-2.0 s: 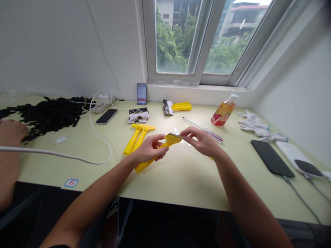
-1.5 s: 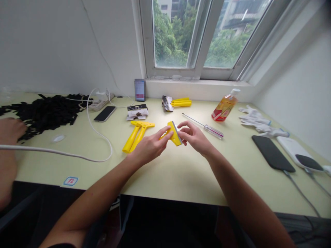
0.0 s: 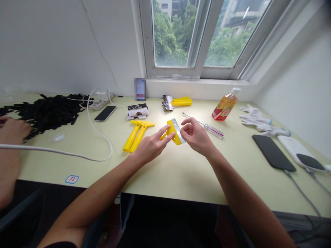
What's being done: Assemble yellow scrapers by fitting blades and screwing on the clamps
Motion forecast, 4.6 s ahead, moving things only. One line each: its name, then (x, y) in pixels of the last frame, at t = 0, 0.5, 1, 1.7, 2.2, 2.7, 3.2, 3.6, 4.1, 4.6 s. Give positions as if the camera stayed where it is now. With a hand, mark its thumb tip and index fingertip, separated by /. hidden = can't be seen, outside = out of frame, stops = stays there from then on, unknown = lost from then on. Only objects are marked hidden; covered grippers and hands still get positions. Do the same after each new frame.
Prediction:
yellow scraper with metal blade: (165, 135) (165, 137) (165, 137) (166, 138) (161, 133) (151, 139) (153, 142) (155, 144) stops
left hand: (165, 141)/(173, 134) (165, 142)/(174, 135) (165, 143)/(175, 137) (165, 143)/(174, 137) (163, 138)/(170, 130) (159, 125)/(159, 123) (163, 131)/(165, 128) (166, 134)/(170, 129) (166, 134)/(170, 130) (168, 135)/(169, 127)
right hand: (180, 131)/(182, 126) (178, 133)/(181, 128) (179, 135)/(181, 130) (179, 133)/(182, 129) (179, 126)/(181, 124) (170, 135)/(168, 137) (180, 125)/(178, 126) (176, 130)/(174, 129) (175, 130)/(178, 126) (175, 131)/(178, 124)

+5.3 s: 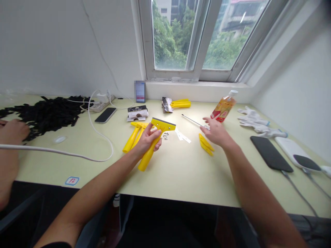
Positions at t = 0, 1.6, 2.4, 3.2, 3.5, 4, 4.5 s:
screwdriver with clear purple handle: (204, 127) (204, 125) (192, 123) (194, 125) stops
small black screw: (170, 127) (166, 128) (158, 125) stops
left hand: (163, 131)/(160, 126) (162, 130)/(158, 126) (158, 126)/(152, 125) (158, 126)/(154, 124) (159, 126)/(154, 125) (159, 127)/(155, 125) (160, 128)/(157, 125)
right hand: (200, 128)/(200, 123) (229, 120)/(225, 122) (209, 124)/(210, 115) (210, 126)/(213, 116) (213, 125)/(218, 113) (212, 125)/(214, 119) (213, 125)/(212, 119)

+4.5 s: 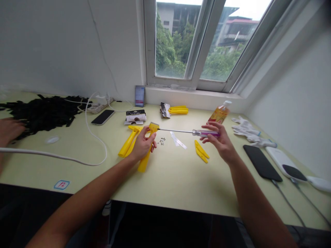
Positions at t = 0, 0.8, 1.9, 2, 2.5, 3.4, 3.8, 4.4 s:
yellow scraper with metal blade: (147, 146) (148, 146) (144, 142) (144, 142) (145, 143) (145, 142) (153, 135) (158, 139)
screwdriver with clear purple handle: (193, 132) (193, 133) (200, 129) (199, 129) (198, 134) stops
left hand: (159, 133)/(156, 130) (158, 133)/(154, 130) (152, 128)/(147, 126) (152, 128)/(147, 126) (151, 127)/(148, 126) (150, 127)/(151, 124) (158, 139)/(164, 135) (162, 143)/(166, 138)
right hand: (210, 133)/(209, 127) (207, 134)/(207, 130) (209, 134)/(210, 126) (208, 137)/(208, 129) (185, 144)/(183, 142) (164, 140)/(162, 142) (174, 130)/(174, 131) (169, 138)/(172, 134)

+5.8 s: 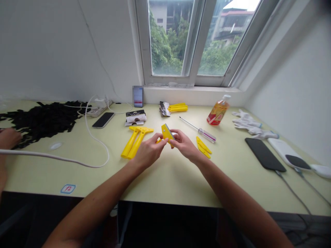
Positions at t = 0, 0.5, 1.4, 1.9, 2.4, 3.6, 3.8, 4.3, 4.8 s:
yellow scraper with metal blade: (161, 139) (160, 138) (158, 138) (151, 134) (150, 137) (159, 153) stops
left hand: (164, 144)/(168, 140) (164, 143)/(168, 139) (162, 142)/(165, 137) (155, 136)/(160, 131) (158, 134)/(160, 130) (162, 133)/(164, 136) (161, 131)/(163, 135) (165, 137)/(166, 137) (168, 140)/(167, 138)
right hand: (168, 140)/(168, 132) (169, 141)/(167, 141) (171, 135)/(171, 132) (164, 143)/(162, 143) (163, 143)/(163, 144) (169, 136)/(168, 135) (168, 136)/(170, 133) (168, 136)/(168, 130) (169, 137)/(167, 133)

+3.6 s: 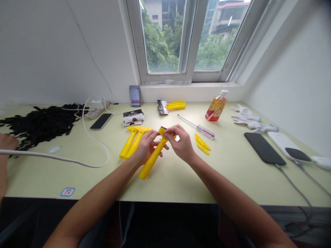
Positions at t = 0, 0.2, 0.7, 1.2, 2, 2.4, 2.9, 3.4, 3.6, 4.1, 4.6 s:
screwdriver with clear purple handle: (198, 127) (198, 127) (198, 127) (198, 127) (198, 127) (198, 127) (198, 127) (198, 125) (206, 113) (194, 131) (193, 131)
left hand: (158, 132)/(161, 135) (157, 130)/(160, 134) (162, 135)/(163, 135) (165, 139)/(165, 137) (164, 138)/(163, 135) (165, 138)/(163, 138) (165, 138)/(164, 139) (162, 134)/(158, 134) (161, 134)/(157, 134) (158, 132)/(153, 133) (159, 132)/(153, 133)
right hand: (166, 134)/(165, 134) (166, 135)/(167, 131) (165, 135)/(165, 128) (166, 136)/(164, 131) (165, 138)/(164, 136) (165, 138)/(164, 137) (165, 139)/(165, 138) (204, 129)/(206, 128) (213, 118)/(214, 117) (205, 132)/(201, 132) (205, 132)/(201, 131)

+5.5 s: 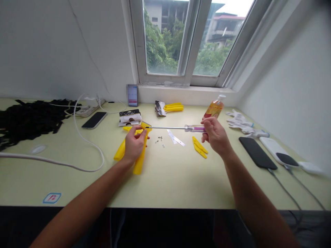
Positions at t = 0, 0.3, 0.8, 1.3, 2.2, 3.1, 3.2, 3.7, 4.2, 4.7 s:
yellow scraper with metal blade: (142, 147) (142, 147) (142, 147) (143, 147) (140, 147) (137, 145) (136, 146) (137, 146) (159, 140) (175, 127)
screwdriver with clear purple handle: (185, 128) (184, 129) (185, 128) (187, 130) (188, 128) (181, 130) (180, 131) (200, 122) (200, 133) (210, 136)
small black screw: (147, 127) (147, 128) (148, 128) (148, 128) (149, 126) (141, 125) (140, 125) hidden hidden hidden
left hand: (150, 129)/(145, 129) (149, 129)/(145, 130) (149, 129)/(145, 130) (149, 129)/(145, 129) (149, 130)/(145, 125) (143, 126)/(141, 127) (142, 126)/(141, 126) (143, 127)/(143, 125) (163, 144)/(163, 144) (145, 112)/(133, 104)
right hand: (204, 125)/(204, 123) (204, 127)/(202, 124) (202, 125)/(201, 122) (204, 125)/(202, 126) (199, 132)/(200, 124) (195, 130)/(197, 129) (197, 130)/(197, 128) (213, 128)/(210, 123) (205, 132)/(201, 127) (185, 129)/(185, 127)

